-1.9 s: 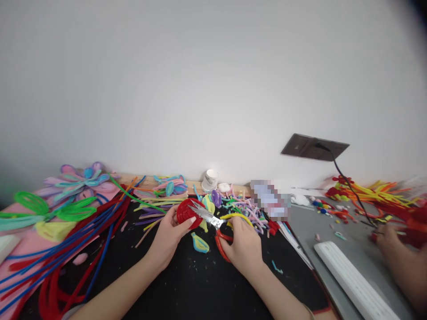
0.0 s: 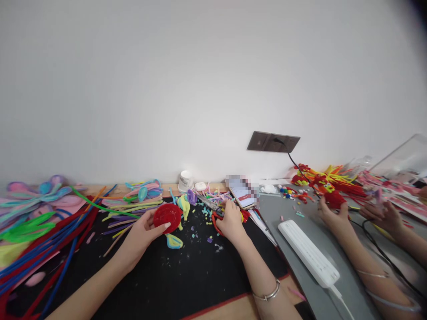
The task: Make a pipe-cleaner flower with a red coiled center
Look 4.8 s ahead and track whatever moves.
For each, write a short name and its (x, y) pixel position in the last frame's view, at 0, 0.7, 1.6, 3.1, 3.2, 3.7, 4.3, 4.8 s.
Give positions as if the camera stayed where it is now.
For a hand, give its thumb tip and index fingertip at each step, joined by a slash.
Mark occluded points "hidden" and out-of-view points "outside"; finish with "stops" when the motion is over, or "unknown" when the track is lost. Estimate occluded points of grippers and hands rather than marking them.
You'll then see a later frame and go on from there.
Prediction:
red coiled pipe-cleaner disc: (167, 218) (181, 227) (193, 218) stops
left hand: (171, 221)/(167, 210) (181, 235)/(177, 222) (159, 211)/(160, 208) (157, 212)/(150, 217) (158, 213)/(149, 218) (160, 215)/(150, 209) (162, 216)/(153, 222) (158, 213)/(152, 221)
right hand: (222, 218)/(222, 207) (187, 233)/(188, 230) (199, 219)/(203, 219) stops

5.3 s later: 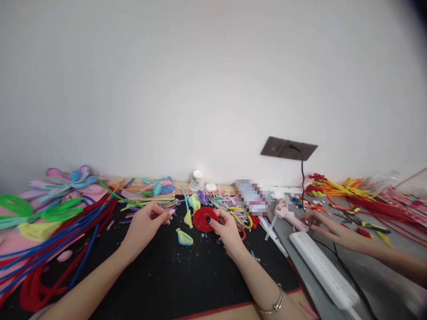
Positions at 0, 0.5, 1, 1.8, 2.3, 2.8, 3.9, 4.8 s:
red coiled pipe-cleaner disc: (206, 219) (208, 217) (191, 217) (183, 225) (186, 226) (188, 231) (190, 233) (193, 235)
left hand: (173, 210)/(164, 216) (171, 207)/(161, 205) (166, 204)/(167, 194) (174, 215)/(178, 210) (177, 218)/(180, 214) (179, 223)/(183, 219) (180, 226)/(185, 223) (181, 228)/(189, 225)
right hand: (208, 220)/(213, 220) (212, 216)/(216, 219) (194, 215)/(199, 214) (185, 219)/(189, 217) (188, 222)/(188, 221) (189, 225)/(188, 223) (191, 228)/(191, 226) (192, 229)/(192, 226)

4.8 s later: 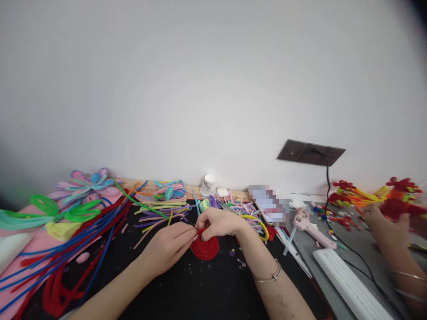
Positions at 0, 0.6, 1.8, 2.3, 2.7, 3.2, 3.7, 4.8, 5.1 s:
red coiled pipe-cleaner disc: (205, 246) (204, 246) (183, 220) (182, 218) (184, 218) (186, 219) (188, 226) stops
pink hot glue gun: (310, 228) (310, 228) (310, 228) (306, 221) (304, 204) (221, 216) (211, 223) (210, 226) (210, 226)
left hand: (193, 238)/(201, 235) (193, 238)/(200, 234) (183, 213)/(185, 207) (182, 213)/(183, 205) (182, 211)/(185, 207) (185, 216)/(189, 208) (192, 223)/(194, 213) (193, 224)/(195, 217) (190, 222)/(192, 213)
right hand: (204, 239)/(205, 236) (204, 240)/(203, 237) (291, 221)/(289, 213) (316, 232)/(316, 223) (302, 213)/(306, 205) (217, 222)/(221, 225) (209, 234)/(208, 226) (212, 235)/(211, 236) (217, 235)/(219, 237)

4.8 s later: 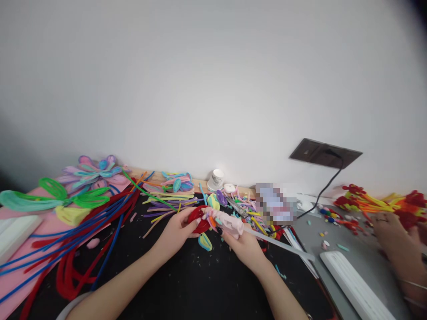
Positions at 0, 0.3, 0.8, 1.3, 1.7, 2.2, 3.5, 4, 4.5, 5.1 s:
red coiled pipe-cleaner disc: (198, 220) (199, 217) (189, 204) (189, 205) (187, 205) (188, 206) (201, 219) stops
pink hot glue gun: (227, 222) (227, 223) (254, 213) (239, 238) (237, 240) stops
yellow and blue pipe-cleaner petal: (205, 242) (205, 242) (205, 242) (205, 242) (205, 242) (201, 239) (207, 203) (206, 206) (204, 207) (198, 202)
left hand: (204, 218)/(204, 211) (201, 216)/(201, 207) (190, 203)/(187, 195) (190, 202)/(187, 196) (189, 202)/(186, 195) (191, 203)/(187, 195) (201, 217)/(199, 206) (202, 220)/(201, 209) (202, 219)/(201, 211) (200, 214)/(199, 211)
right hand: (223, 230)/(221, 231) (227, 230)/(230, 233) (255, 222)/(252, 209) (257, 254)/(242, 233) (257, 258)/(241, 232) (208, 244)/(206, 238) (213, 198)/(204, 200) (212, 201)/(207, 201) (209, 201)/(203, 202) (202, 202)/(194, 197)

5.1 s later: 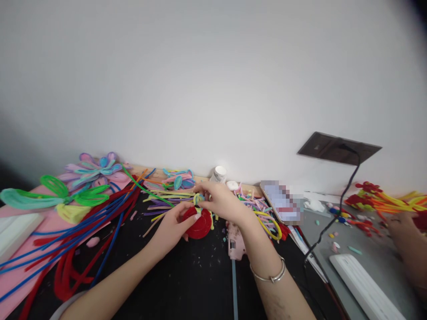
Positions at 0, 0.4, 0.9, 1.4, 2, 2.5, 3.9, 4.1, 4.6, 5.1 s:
red coiled pipe-cleaner disc: (198, 223) (197, 222) (192, 213) (192, 212) (198, 235) (188, 248) stops
red and yellow handled scissors: (268, 225) (268, 225) (268, 225) (268, 225) (268, 225) (268, 225) (268, 225) (268, 225) (268, 225) (259, 224)
yellow and blue pipe-cleaner petal: (198, 202) (197, 203) (188, 195) (186, 195) (205, 211) (198, 214) (192, 223) (192, 221) (190, 224) (187, 229)
yellow pipe-cleaner petal: (209, 221) (209, 221) (209, 221) (219, 216) (250, 208) (250, 221) (238, 217) (231, 218) (203, 225) (203, 218)
left hand: (201, 214)/(199, 211) (199, 214)/(199, 208) (193, 205)/(190, 199) (193, 204)/(190, 201) (199, 223)/(201, 217) (196, 224)/(201, 223) (194, 211)/(188, 224) (192, 210)/(197, 207) (203, 218)/(209, 215) (197, 215)/(202, 207)
right hand: (202, 201)/(194, 196) (204, 202)/(201, 203) (216, 209)/(220, 212) (225, 214)/(225, 217) (259, 211)/(262, 215) (255, 224)/(257, 229) (241, 220)/(243, 225) (235, 221)/(237, 225) (211, 229)/(208, 235) (268, 230)/(264, 225)

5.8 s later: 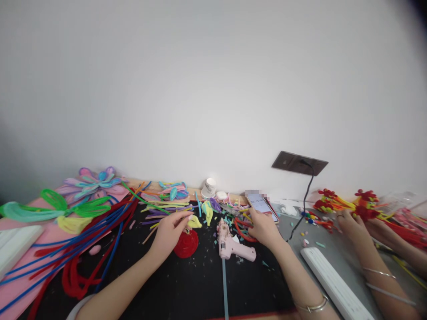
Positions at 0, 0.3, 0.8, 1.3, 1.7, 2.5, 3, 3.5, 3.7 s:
red and yellow handled scissors: (242, 220) (248, 218) (255, 201) (218, 219) (222, 219) (244, 221) stops
pink hot glue gun: (231, 244) (231, 244) (231, 244) (231, 244) (231, 244) (231, 244) (231, 244) (231, 244) (222, 239)
yellow pipe-cleaner petal: (193, 221) (193, 219) (189, 212) (183, 210) (183, 211) (195, 230) (195, 229) (183, 214) (181, 213)
left hand: (191, 216)/(193, 214) (189, 216)/(192, 211) (188, 212)/(189, 208) (187, 209)/(182, 208) (187, 211)/(183, 209) (197, 227)/(200, 226) (196, 228)/(199, 229) (185, 212)/(186, 212) (183, 211)/(184, 210)
right hand: (254, 227)/(247, 216) (261, 225)/(257, 220) (245, 218)/(249, 215) (214, 229)/(224, 227) (222, 222)/(228, 227) (202, 222)/(202, 219) (216, 215)/(213, 218) (246, 247)/(236, 236) (244, 255)/(232, 241)

